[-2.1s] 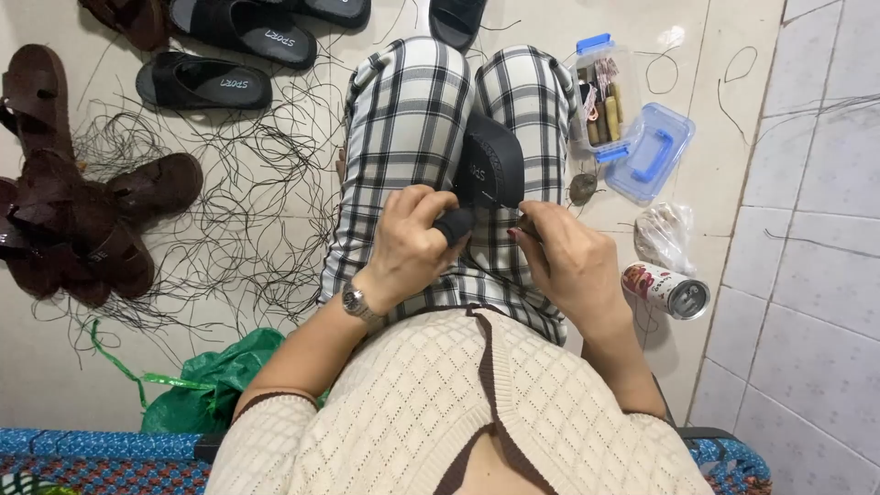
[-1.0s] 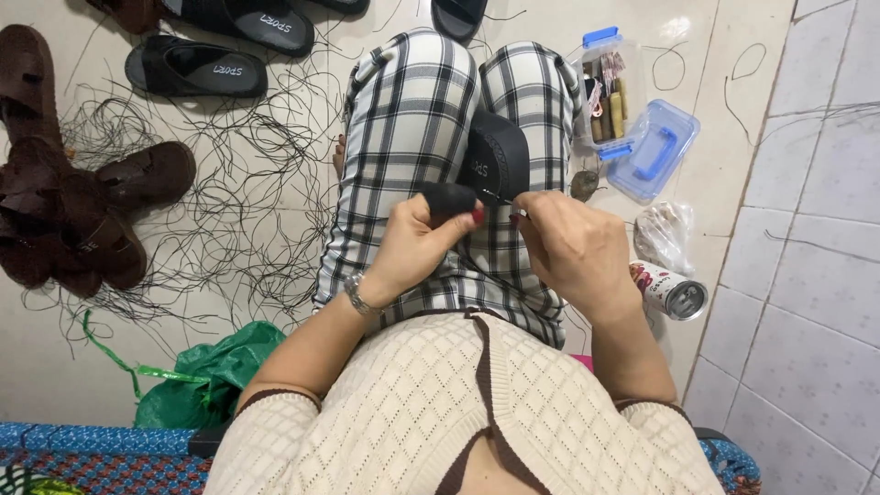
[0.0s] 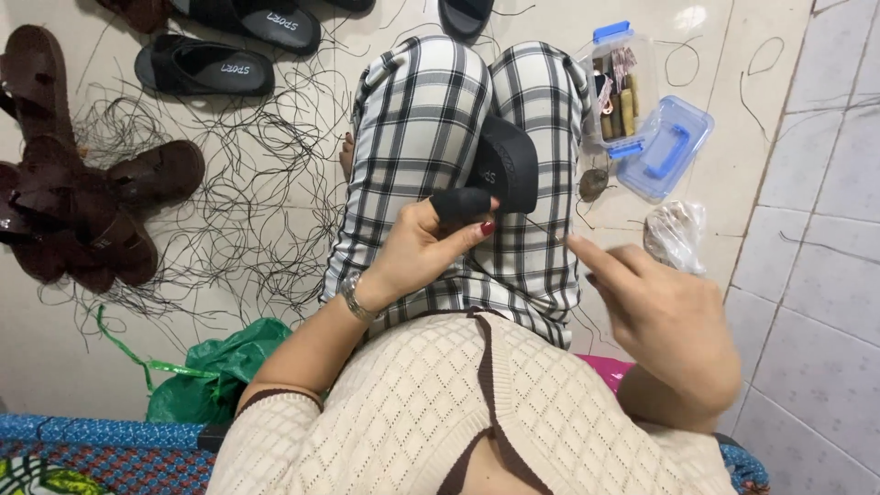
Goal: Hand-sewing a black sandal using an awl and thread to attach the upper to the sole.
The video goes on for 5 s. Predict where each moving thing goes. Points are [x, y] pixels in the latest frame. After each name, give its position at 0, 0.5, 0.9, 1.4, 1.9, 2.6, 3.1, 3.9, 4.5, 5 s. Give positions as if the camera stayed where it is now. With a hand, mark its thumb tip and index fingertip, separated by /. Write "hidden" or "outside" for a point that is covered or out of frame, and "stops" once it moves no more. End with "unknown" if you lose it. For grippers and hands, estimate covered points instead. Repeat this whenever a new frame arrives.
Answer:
wooden-handled sewing awl: [594, 264] [591, 239] [578, 251] [605, 233] [598, 229] [586, 228] [585, 234] stops
left hand: [484, 232]/[493, 206] [490, 214]/[494, 191] [500, 217]/[501, 202] [506, 214]/[509, 207] [501, 216]/[502, 203] [520, 211]/[497, 234] [502, 208]/[494, 210] [498, 207]/[491, 208] [499, 206]/[493, 214] [495, 211]/[491, 193]
right hand: [599, 272]/[575, 229] [547, 241]/[546, 245] [526, 249]/[533, 249] [565, 233]/[569, 236] [554, 229]/[560, 231] [544, 230]/[543, 228] [543, 237]/[541, 231] [547, 237]/[544, 227] [548, 239]/[544, 228] [541, 241]/[535, 229]

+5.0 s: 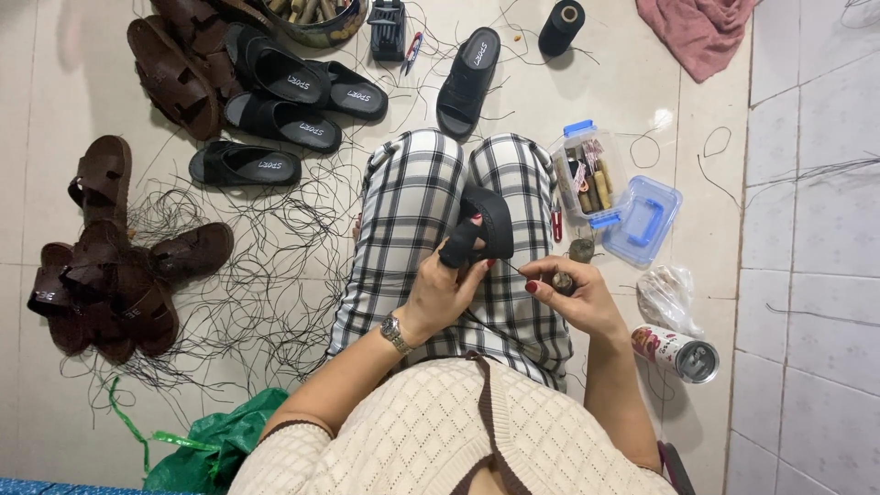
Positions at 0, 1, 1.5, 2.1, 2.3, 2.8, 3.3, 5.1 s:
wooden-handled sewing awl: [562, 281] [556, 283] [554, 283] [521, 291] [507, 297] [500, 299] [512, 298] [719, 275]
black sewing thread: [513, 267] [510, 269] [504, 274] [472, 282] [469, 283] [477, 276] [463, 256] [536, 258]
left hand: [485, 261]/[480, 246] [481, 261]/[477, 257] [467, 263]/[469, 258] [466, 290]/[469, 283] [468, 297]/[469, 284] [467, 285]/[465, 269] [428, 249]/[427, 225] [444, 257]/[445, 238]
right hand: [529, 286]/[522, 276] [526, 289]/[519, 279] [526, 288]/[515, 281] [486, 286]/[480, 267] [476, 286]/[470, 272] [481, 277]/[468, 267] [490, 274]/[483, 269] [712, 269]/[723, 243]

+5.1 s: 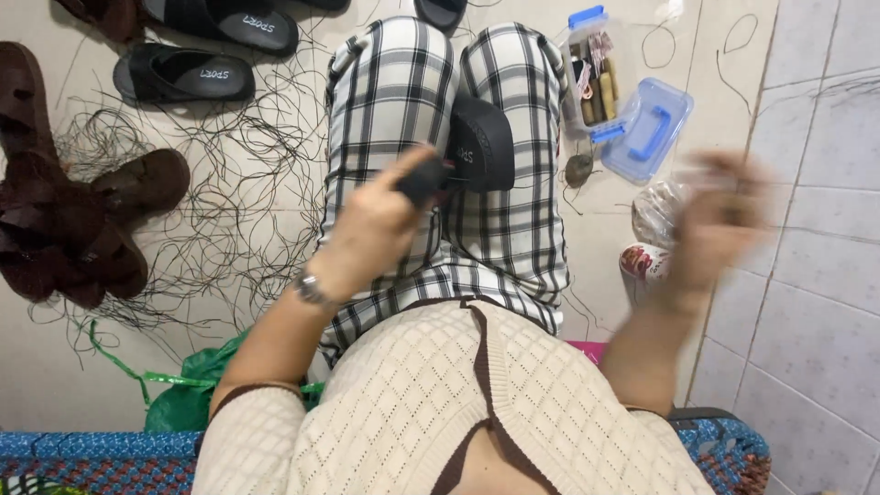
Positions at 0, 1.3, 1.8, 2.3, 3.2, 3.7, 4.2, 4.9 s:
wooden-handled sewing awl: [729, 206] [563, 239] [537, 203] [535, 210] [525, 200] [521, 196] [514, 194] [509, 191]
black sewing thread: [529, 190] [374, 158] hidden hidden hidden hidden hidden hidden
left hand: [423, 192]/[424, 169] [262, 147]/[264, 154] [453, 158]/[433, 149] [473, 165]/[445, 153] [471, 171]/[443, 155] [472, 165]/[444, 155] [471, 158]/[446, 150] [470, 152]/[453, 145]
right hand: [720, 199]/[740, 170] [546, 253]/[517, 229] [539, 209]/[496, 173] [530, 219]/[501, 178] [521, 205]/[497, 187] [520, 203]/[491, 186] [512, 201]/[490, 182] [511, 196]/[497, 179]

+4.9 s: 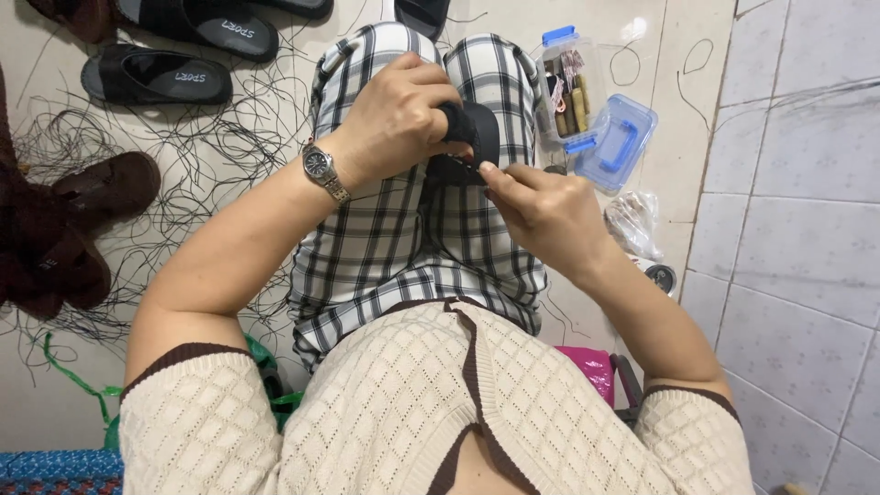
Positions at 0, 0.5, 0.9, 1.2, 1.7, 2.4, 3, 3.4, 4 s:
wooden-handled sewing awl: [498, 180] [496, 216] [495, 214] [492, 209] [494, 207] [494, 209] [534, 246] [528, 228] [520, 223]
black sewing thread: hidden [451, 210] [445, 208] [451, 205] [447, 204] [455, 202] [487, 219] [482, 218] [478, 211]
left hand: [458, 143]/[441, 134] [453, 219]/[415, 216] [446, 226]/[416, 234] [447, 223]/[429, 228] [451, 236]/[435, 240] [444, 225]/[451, 205] [448, 204]/[455, 180] [460, 202]/[458, 188] [461, 193]/[461, 189]
right hand: [500, 186]/[486, 168] [498, 216]/[495, 203] [494, 209]/[497, 203] [490, 209]/[495, 205] [492, 208]/[495, 202] [493, 212]/[495, 203] [518, 254]/[509, 219] [486, 222]/[488, 213] [485, 220]/[489, 218]

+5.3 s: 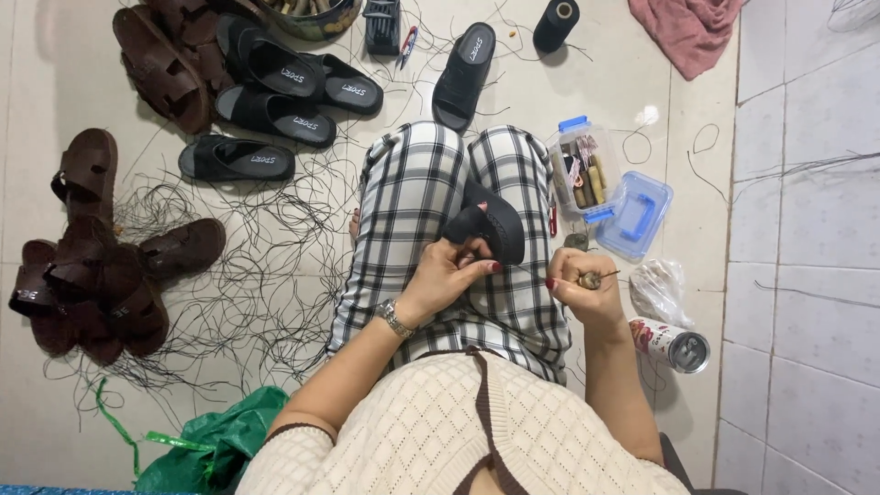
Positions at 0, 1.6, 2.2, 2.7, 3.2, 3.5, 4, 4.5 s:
black slide sandal: [494, 224] [490, 231] [481, 222] [481, 210] stops
wooden-handled sewing awl: [590, 279] hidden [538, 276] [508, 243] [524, 265] [509, 339] [628, 269] [584, 222]
black sewing thread: [533, 275] [586, 276] [490, 264] [485, 267] [480, 270] [475, 306] [418, 259] hidden
left hand: [494, 267]/[487, 259] [321, 224]/[292, 197] [472, 249]/[448, 272] [466, 267]/[459, 266] [469, 264]/[453, 276] [473, 281]/[451, 291] [262, 217]/[236, 215] [395, 157]/[385, 124]

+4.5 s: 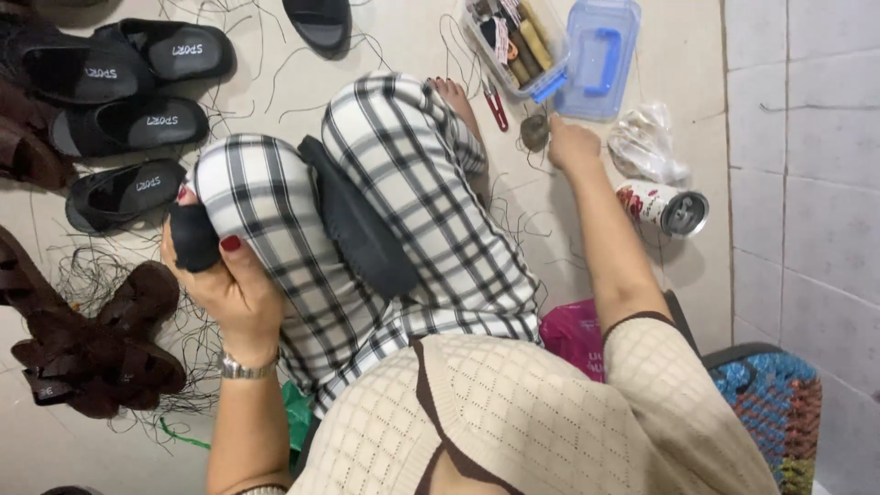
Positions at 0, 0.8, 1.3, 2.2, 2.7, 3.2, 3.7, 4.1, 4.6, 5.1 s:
black slide sandal: [360, 223] [386, 233] [382, 242] [382, 253] [381, 251] [385, 251] [366, 249] stops
wooden-handled sewing awl: [553, 121] [482, 284] [461, 293] [462, 287] [458, 285] [454, 291] [435, 299] [420, 298] stops
left hand: [226, 238]/[194, 194] [355, 255]/[349, 256] [379, 269]/[356, 273] [373, 266]/[350, 281] [362, 254]/[346, 279] [385, 252]/[355, 273] [385, 300]/[360, 298] [397, 318]/[382, 321] [391, 355]/[392, 340] [392, 358]/[395, 336]
right hand: [558, 141]/[559, 130] [488, 276]/[444, 267] [460, 291]/[415, 286] [467, 286]/[423, 286] [462, 288]/[423, 284] [453, 293]/[425, 283] [428, 299]/[416, 289] [423, 303]/[414, 296] [424, 298]/[422, 288] [423, 299]/[421, 294]

